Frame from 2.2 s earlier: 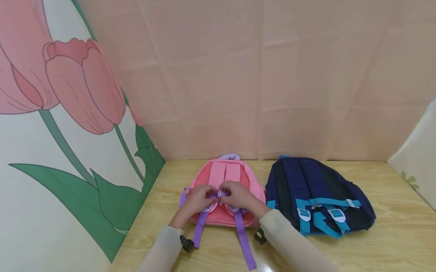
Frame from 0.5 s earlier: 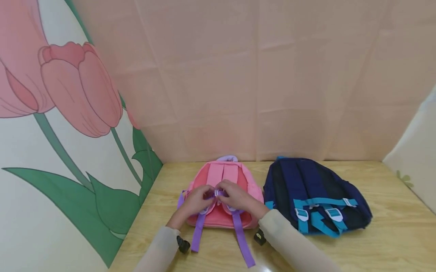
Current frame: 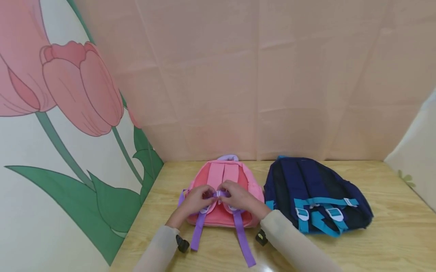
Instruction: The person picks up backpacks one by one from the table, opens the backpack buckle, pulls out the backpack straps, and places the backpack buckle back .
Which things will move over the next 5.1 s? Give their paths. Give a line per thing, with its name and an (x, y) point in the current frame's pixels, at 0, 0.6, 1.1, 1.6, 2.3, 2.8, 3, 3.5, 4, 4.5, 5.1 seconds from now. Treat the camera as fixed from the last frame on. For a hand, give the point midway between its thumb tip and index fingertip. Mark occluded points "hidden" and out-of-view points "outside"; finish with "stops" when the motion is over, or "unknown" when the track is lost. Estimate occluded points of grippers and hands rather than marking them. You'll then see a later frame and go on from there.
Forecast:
purple chest strap of the pink backpack: (219, 194) (220, 194) (220, 194) (221, 194) (222, 194) (222, 194) (222, 193) (224, 192) (225, 193) (226, 193) (228, 192)
right hand: (227, 195) (228, 196) (230, 196) (232, 195) (232, 195) (233, 195) (233, 194) (234, 194) (235, 194) (237, 194) (239, 193)

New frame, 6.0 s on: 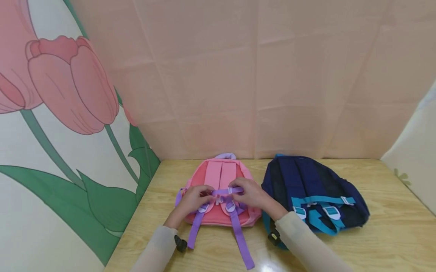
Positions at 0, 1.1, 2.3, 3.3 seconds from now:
right hand: (238, 192) (243, 194) (249, 195) (253, 198)

